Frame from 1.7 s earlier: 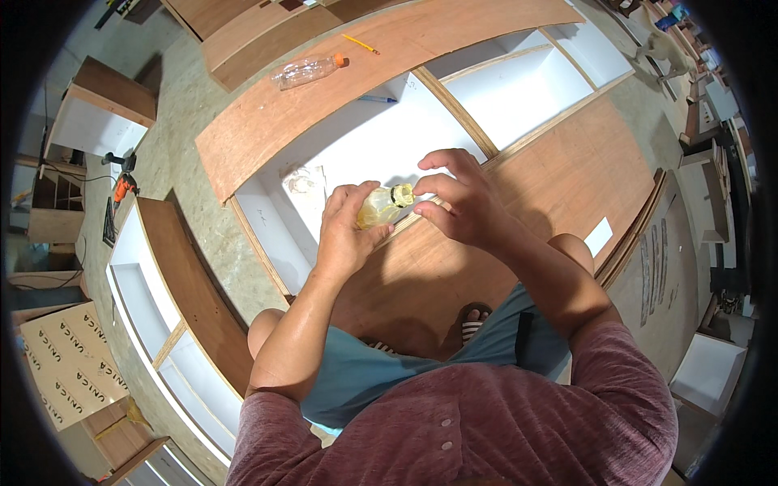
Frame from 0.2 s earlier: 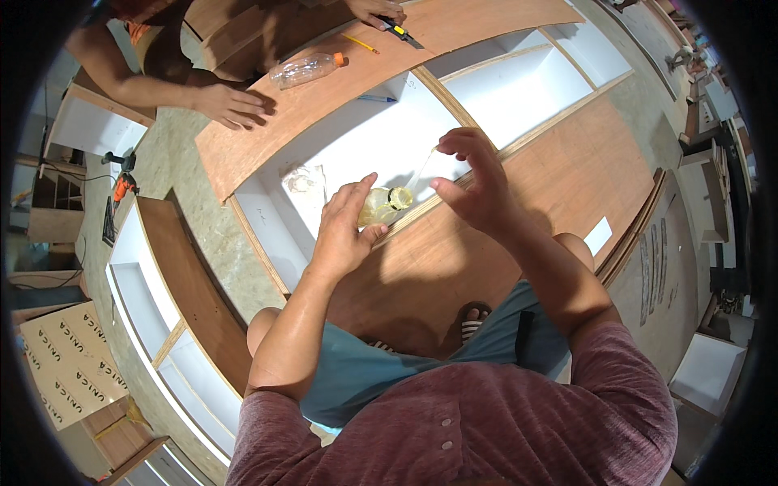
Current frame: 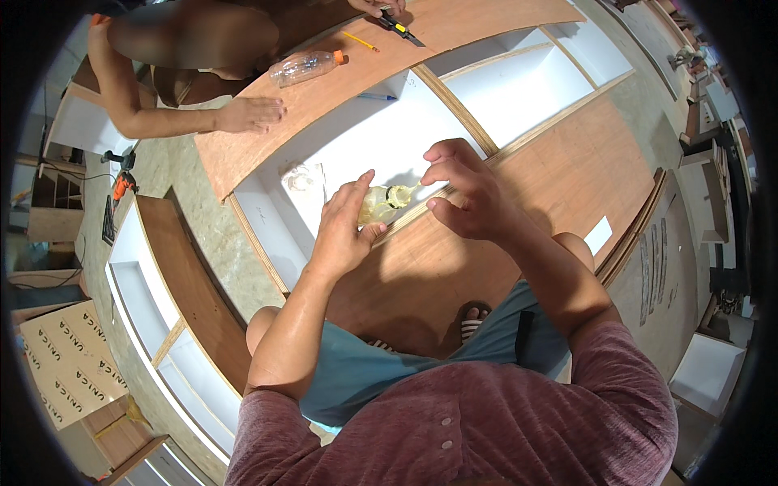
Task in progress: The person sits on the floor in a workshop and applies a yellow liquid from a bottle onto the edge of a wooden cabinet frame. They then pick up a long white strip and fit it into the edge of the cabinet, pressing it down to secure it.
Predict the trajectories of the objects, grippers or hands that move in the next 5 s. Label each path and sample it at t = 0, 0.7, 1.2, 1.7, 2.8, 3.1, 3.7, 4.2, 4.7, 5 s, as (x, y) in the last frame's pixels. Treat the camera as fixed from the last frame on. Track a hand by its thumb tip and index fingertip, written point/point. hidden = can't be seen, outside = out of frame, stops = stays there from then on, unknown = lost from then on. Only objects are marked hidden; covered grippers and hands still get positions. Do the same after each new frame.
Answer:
small clear bottle of yellow glue: (381, 204) (382, 203) (384, 202) (386, 202) (383, 203) (384, 203) (384, 207) (386, 211) (390, 216) (392, 217)
left hand: (388, 229)/(372, 172) (388, 228)/(378, 177) (388, 226)/(380, 178) (389, 227)/(382, 180) (385, 226)/(379, 180) (387, 226)/(379, 180) (390, 231)/(385, 183) (388, 232)/(387, 186) (388, 237)/(394, 193) (389, 236)/(395, 194)
right hand: (437, 195)/(431, 182) (430, 194)/(422, 191) (439, 186)/(421, 178) (435, 185)/(422, 166) (423, 200)/(424, 200) (425, 192)/(422, 182) (424, 198)/(422, 192) (425, 205)/(425, 202) (432, 212)/(430, 209) (436, 191)/(434, 187)

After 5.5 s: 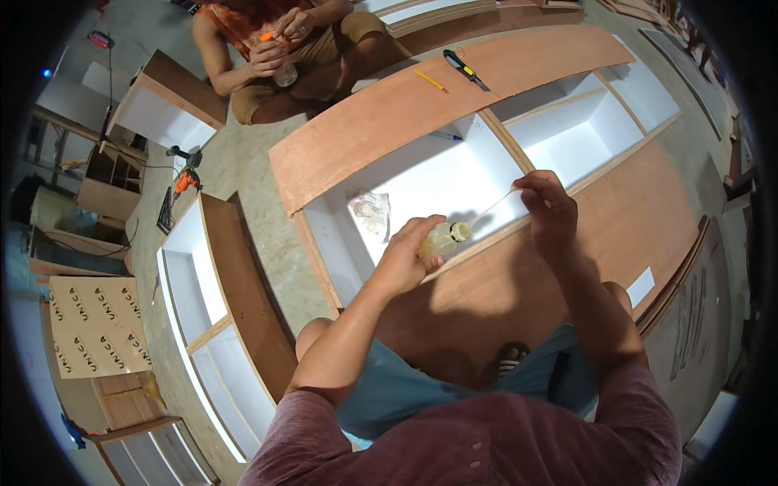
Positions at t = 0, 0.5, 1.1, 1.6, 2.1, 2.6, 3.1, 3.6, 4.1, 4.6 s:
right hand: (521, 195)/(519, 186) (519, 194)/(517, 190) (497, 228)/(507, 222) (489, 246)/(487, 233) (480, 244)/(479, 225) (484, 243)/(473, 212) (512, 220)/(500, 208) (485, 244)/(483, 233) (487, 235)/(491, 222) (487, 246)/(485, 238)

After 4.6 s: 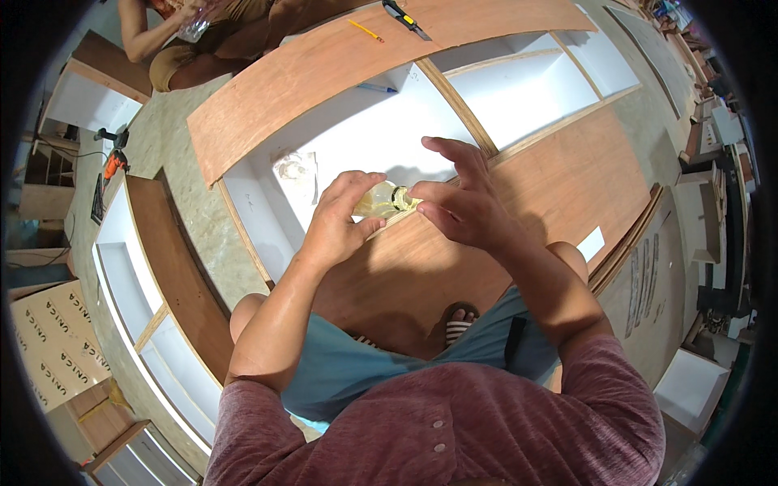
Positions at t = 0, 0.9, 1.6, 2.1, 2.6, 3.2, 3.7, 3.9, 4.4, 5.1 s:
small clear bottle of yellow glue: (382, 199) (365, 190) (379, 197) (379, 198) (379, 198) (346, 181) (301, 157) (186, 185) (224, 202) (242, 216)
left hand: (382, 223)/(384, 176) (371, 209)/(356, 170) (373, 218)/(371, 177) (376, 218)/(372, 179) (379, 220)/(373, 178) (367, 201)/(339, 160) (335, 173)/(282, 145) (218, 179)/(172, 180) (237, 204)/(217, 207) (252, 220)/(239, 211)
right hand: (424, 205)/(421, 196) (407, 250)/(416, 236) (414, 208)/(418, 199) (420, 199)/(423, 197) (473, 128)/(470, 123) (460, 131)/(460, 134) (420, 160)/(434, 154) (422, 158)/(436, 154) (409, 157)/(426, 161) (403, 161)/(406, 156)

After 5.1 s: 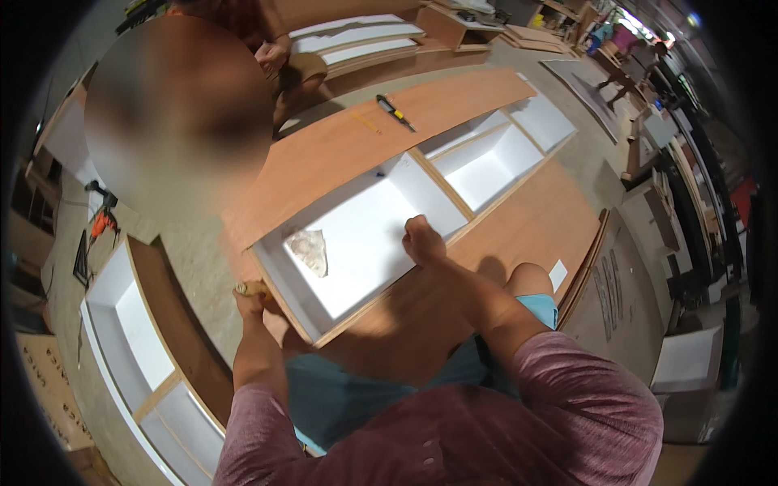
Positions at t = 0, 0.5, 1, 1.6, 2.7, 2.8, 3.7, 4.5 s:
left hand: (258, 294)/(244, 285) (270, 307)/(255, 306) (273, 309)/(265, 317) (359, 264)/(346, 237) (346, 252)/(347, 244) (346, 252)/(348, 245) (224, 265)/(215, 264) (201, 301)/(194, 303)
right hand: (403, 236)/(406, 231) (412, 243)/(410, 239) (399, 234)/(401, 236) (394, 262)/(347, 245) (395, 257)/(347, 241) (394, 257)/(347, 241) (379, 227)/(372, 217) (352, 287)/(355, 280)

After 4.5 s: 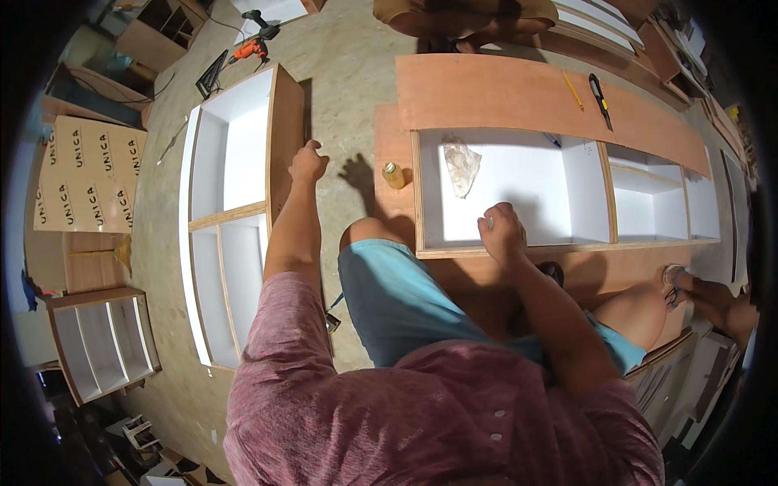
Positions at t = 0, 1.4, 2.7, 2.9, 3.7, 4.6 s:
left hand: (326, 152)/(318, 151) (417, 158)/(473, 150) (423, 160)/(459, 149) (422, 160)/(455, 149) (434, 162)/(497, 156) (508, 259)/(511, 234)
right hand: (483, 221)/(489, 218) (461, 231)/(462, 214) (454, 219)/(474, 200) (445, 229)/(453, 207) (487, 257)/(489, 252) (681, 393)/(679, 376)

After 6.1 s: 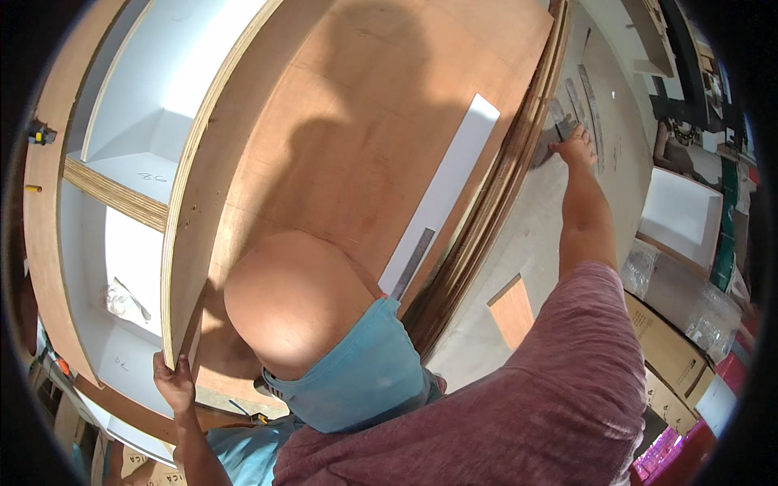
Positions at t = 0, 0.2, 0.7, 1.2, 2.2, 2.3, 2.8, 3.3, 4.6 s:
long white strip: (562, 125) (558, 129) (552, 128) outside (134, 386) (131, 384) (88, 400) (86, 389) (75, 404)
left hand: (177, 354)/(173, 352) (181, 356)/(172, 351) (194, 352)/(182, 344) (199, 338)/(183, 323) (128, 396)/(146, 388) (128, 396)/(148, 377) (100, 419)/(87, 383) (101, 419)/(84, 388) (108, 446)/(79, 403)
right hand: (552, 148)/(582, 126) (549, 145)/(567, 108) (549, 139)/(566, 127) unknown

